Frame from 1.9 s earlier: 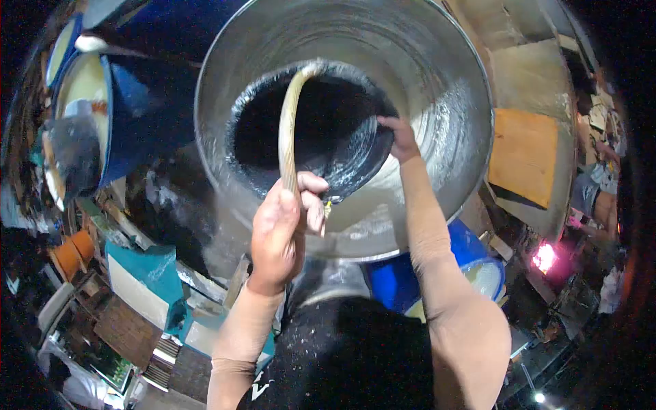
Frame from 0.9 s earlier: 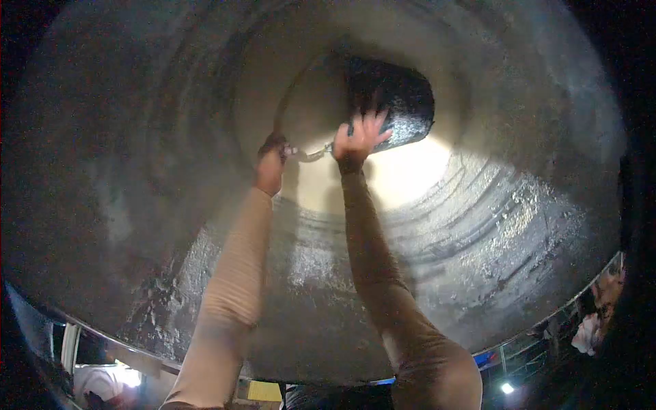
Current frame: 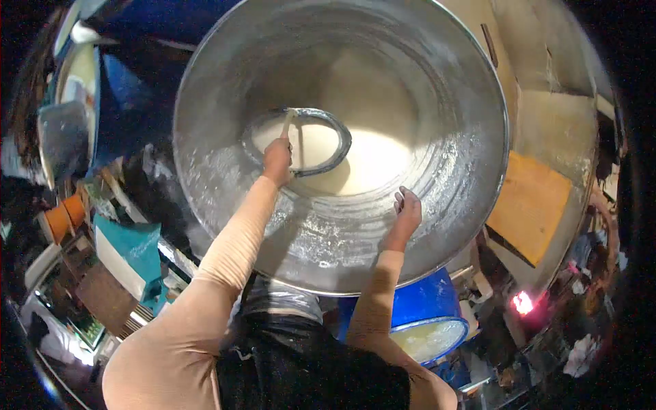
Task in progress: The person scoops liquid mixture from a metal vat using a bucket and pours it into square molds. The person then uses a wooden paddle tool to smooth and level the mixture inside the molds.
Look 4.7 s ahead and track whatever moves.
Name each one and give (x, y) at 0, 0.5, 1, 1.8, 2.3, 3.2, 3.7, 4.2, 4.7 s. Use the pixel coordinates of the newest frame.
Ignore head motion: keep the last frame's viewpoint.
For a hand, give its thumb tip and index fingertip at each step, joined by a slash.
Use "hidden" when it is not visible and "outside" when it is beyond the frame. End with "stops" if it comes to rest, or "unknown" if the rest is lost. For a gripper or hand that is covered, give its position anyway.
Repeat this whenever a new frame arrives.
black bucket with beige handle: (301, 142) (205, 283) outside (216, 383) (207, 366) (201, 379) stops
left hand: (284, 135)/(289, 144) (185, 386)/(180, 371) unknown
right hand: (409, 193)/(407, 187) (325, 269)/(350, 239) outside (220, 358)/(213, 349) (211, 345)/(204, 333) (201, 381)/(196, 375) (203, 384)/(198, 375) (205, 384)/(204, 378) (206, 382)/(206, 377)

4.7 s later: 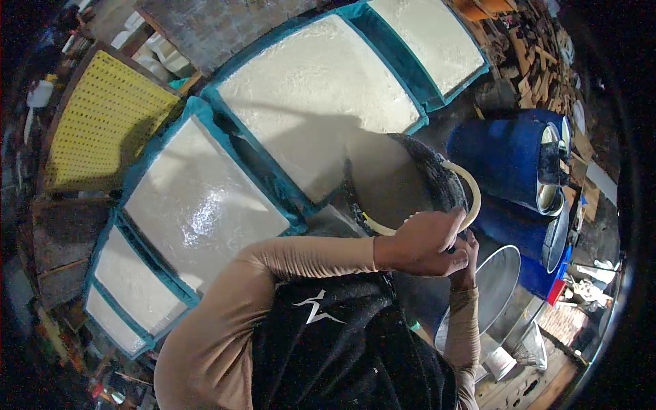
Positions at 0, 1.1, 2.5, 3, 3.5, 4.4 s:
black bucket with beige handle: (405, 195) (403, 241) (233, 333) (243, 320) (250, 315) (258, 289)
left hand: (460, 255)/(456, 222) (449, 315)/(443, 294) (250, 394)/(253, 378) (221, 326)/(220, 295) (237, 315)/(239, 294) (260, 285)/(262, 271)
right hand: (454, 237)/(449, 231) (434, 275)/(437, 264) (277, 363)/(278, 353) (286, 351)/(290, 342) (277, 355)/(282, 346) (267, 330)/(268, 331)

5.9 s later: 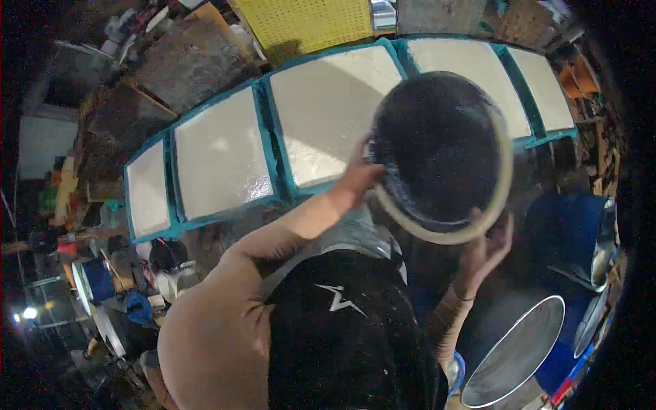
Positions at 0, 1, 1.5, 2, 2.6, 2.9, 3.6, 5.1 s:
black bucket with beige handle: (438, 154) (589, 318) (531, 348) (489, 351) (480, 338) (493, 332) (516, 341) (570, 235)
left hand: (384, 165)/(372, 131) (581, 321)/(591, 318) (550, 353)/(544, 353) (506, 321)/(500, 321) (500, 309)/(498, 310) (514, 308)/(512, 309) (524, 334)/(522, 335) unknown
right hand: (477, 209)/(490, 199) (576, 336)/(575, 344) (507, 360)/(506, 360) (491, 342)/(495, 345) (486, 326)/(486, 330) (495, 329)/(494, 333) (482, 356)/(479, 354) (558, 301)/(558, 296)

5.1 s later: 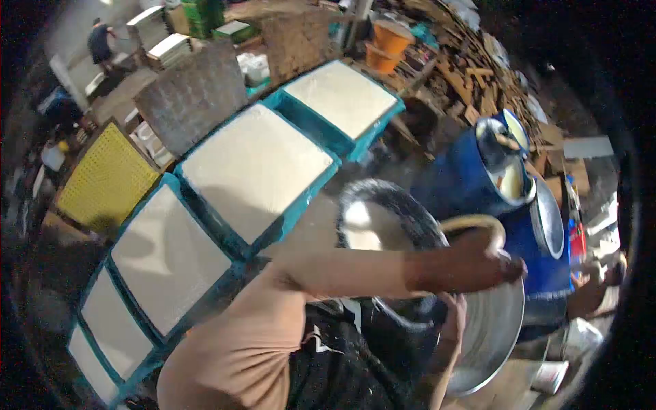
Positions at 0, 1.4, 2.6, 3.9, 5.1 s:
black bucket with beige handle: (395, 249) (237, 283) (220, 281) (188, 334) (138, 352)
left hand: (518, 272)/(493, 255) (220, 302)/(235, 284) (193, 294)/(216, 280) (138, 400)/(162, 377) (115, 389)/(116, 376)
right hand: (448, 295)/(450, 285) (317, 298)/(325, 281) (287, 296)/(297, 287) (268, 370)/(285, 351) (165, 378)/(169, 369)

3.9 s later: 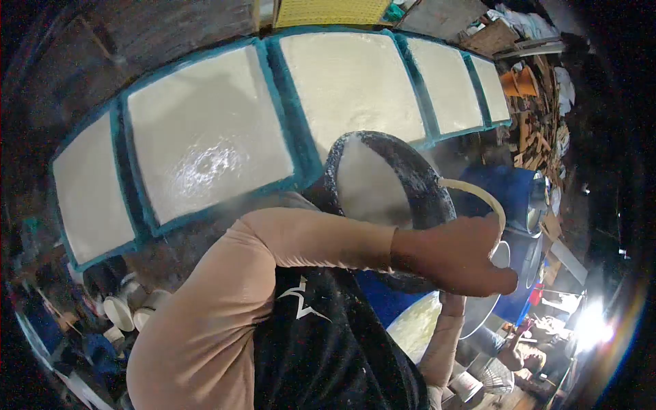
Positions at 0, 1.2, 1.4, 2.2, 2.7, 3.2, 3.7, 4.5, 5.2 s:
black bucket with beige handle: (390, 202) (245, 212) (239, 212) (245, 221) (246, 218) (260, 210) (256, 217) (360, 164) (542, 195)
left hand: (501, 278)/(477, 245) (248, 301)/(255, 264) (236, 308)/(252, 273) (220, 238)/(221, 209) (230, 238)/(241, 211) (246, 233)/(251, 200) (231, 228)/(242, 203) (302, 203)/(280, 153) (524, 170)/(525, 162)
right hand: (451, 259)/(454, 246) (335, 263)/(340, 248) (317, 260)/(324, 247) (288, 260)/(298, 248) (271, 257)/(279, 248) (263, 250)/(274, 235) (205, 253)/(217, 252) (418, 202)/(427, 187) (541, 208)/(552, 219)

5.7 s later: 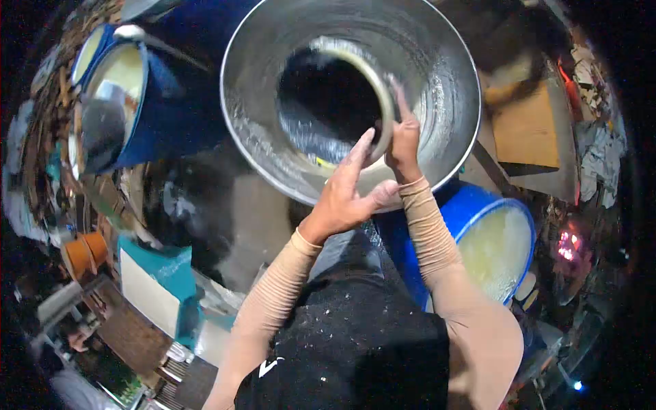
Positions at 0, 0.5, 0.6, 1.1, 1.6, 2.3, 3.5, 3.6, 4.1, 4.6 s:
black bucket with beige handle: (336, 105) (352, 89) (368, 81) (380, 90) (350, 87) (319, 95) outside outside outside outside
left hand: (389, 181)/(370, 131) (308, 90)/(317, 100) (317, 94)/(325, 102) (335, 99)/(342, 106) (301, 95)/(303, 100) (302, 86)/(312, 97) unknown
right hand: (382, 115)/(392, 81) (371, 94)/(368, 79) (368, 88)/(365, 73) (362, 97)/(366, 84) (344, 89)/(351, 81) (410, 103)/(405, 105) outside/(125, 250) outside/(207, 409) outside outside

